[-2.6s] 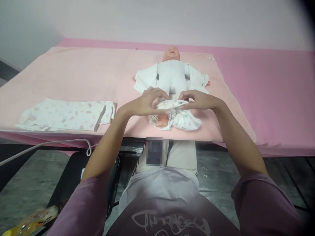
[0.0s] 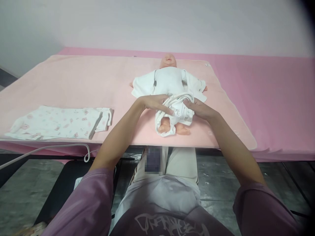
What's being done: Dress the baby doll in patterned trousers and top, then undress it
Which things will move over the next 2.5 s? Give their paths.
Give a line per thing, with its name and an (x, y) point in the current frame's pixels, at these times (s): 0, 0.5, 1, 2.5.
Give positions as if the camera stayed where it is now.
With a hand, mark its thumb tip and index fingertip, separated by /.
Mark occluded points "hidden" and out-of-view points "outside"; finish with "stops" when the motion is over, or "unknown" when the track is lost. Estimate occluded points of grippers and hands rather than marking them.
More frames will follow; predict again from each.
white patterned baby trousers: (176, 113) (178, 113) (179, 116) (184, 130)
left hand: (173, 117)/(176, 109) (175, 116)/(176, 113) (178, 112)/(180, 109) (180, 127)/(184, 118)
right hand: (183, 99)/(176, 105) (185, 95)/(177, 100) (185, 117)/(174, 109) (191, 133)/(190, 128)

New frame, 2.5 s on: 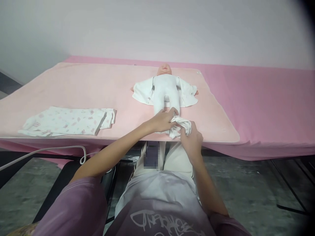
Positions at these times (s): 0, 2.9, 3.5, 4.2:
white patterned baby trousers: (178, 127) (168, 113) (166, 111) (166, 106)
left hand: (175, 123)/(178, 116) (153, 94)/(151, 99) (156, 87)/(159, 95) (158, 78)/(156, 86)
right hand: (184, 128)/(183, 125) (180, 93)/(185, 100) (175, 86)/(174, 94) (171, 78)/(172, 86)

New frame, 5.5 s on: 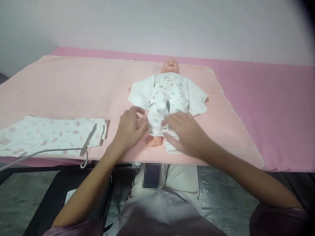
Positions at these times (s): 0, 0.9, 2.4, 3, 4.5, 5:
white patterned baby trousers: (169, 105) (168, 113) stops
dark smartphone: (152, 175) (152, 175) (155, 172) (155, 170) (173, 165) (173, 164)
left hand: (149, 118)/(148, 113) (161, 158)/(159, 149) (161, 184)/(147, 164) (162, 184)/(147, 164) (168, 159)/(170, 154) (168, 159)/(170, 153)
right hand: (165, 129)/(162, 127) (182, 152)/(185, 145) (156, 183)/(161, 165) (153, 185)/(161, 163) (172, 171)/(173, 151) (173, 171)/(173, 151)

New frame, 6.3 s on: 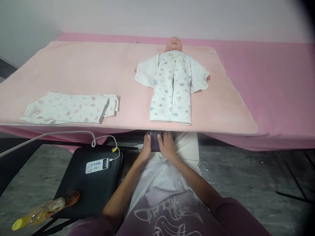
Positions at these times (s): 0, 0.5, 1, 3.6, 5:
left hand: (150, 134)/(152, 131) (149, 134)/(150, 131) (133, 77)/(147, 79) (155, 68)/(146, 68) (172, 65)/(170, 67)
right hand: (158, 135)/(160, 129) (164, 136)/(165, 132) (209, 97)/(200, 101) (201, 81)/(207, 82) (176, 64)/(175, 66)

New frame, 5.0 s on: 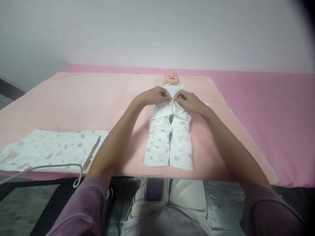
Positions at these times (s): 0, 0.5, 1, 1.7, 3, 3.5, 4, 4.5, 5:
left hand: (171, 102)/(169, 103) (169, 104)/(169, 105) (171, 104)/(170, 103) (176, 102)/(165, 104) (171, 94)/(171, 92) (172, 94)/(169, 95) unknown
right hand: (176, 100)/(175, 101) (172, 104)/(176, 100) (172, 102)/(174, 99) (168, 102)/(175, 97) (172, 89)/(175, 88) (175, 92)/(176, 92) (173, 93)/(176, 91) (171, 93)/(176, 92) (169, 94)/(178, 93)

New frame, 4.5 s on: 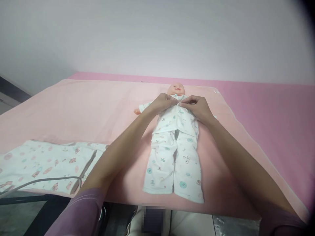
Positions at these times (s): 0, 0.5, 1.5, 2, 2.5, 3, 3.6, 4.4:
left hand: (179, 104)/(170, 106) (180, 105)/(173, 107) (181, 102)/(172, 105) (176, 99)/(173, 97) (177, 93)/(178, 96) (177, 95)/(179, 97) (178, 92)/(176, 98) (146, 101)/(149, 99)
right hand: (177, 105)/(182, 103) (175, 106)/(184, 104) (177, 99)/(182, 105) (184, 99)/(185, 98) (178, 92)/(180, 93) (176, 95)/(181, 95) (178, 96)/(180, 93) (206, 109)/(202, 107)

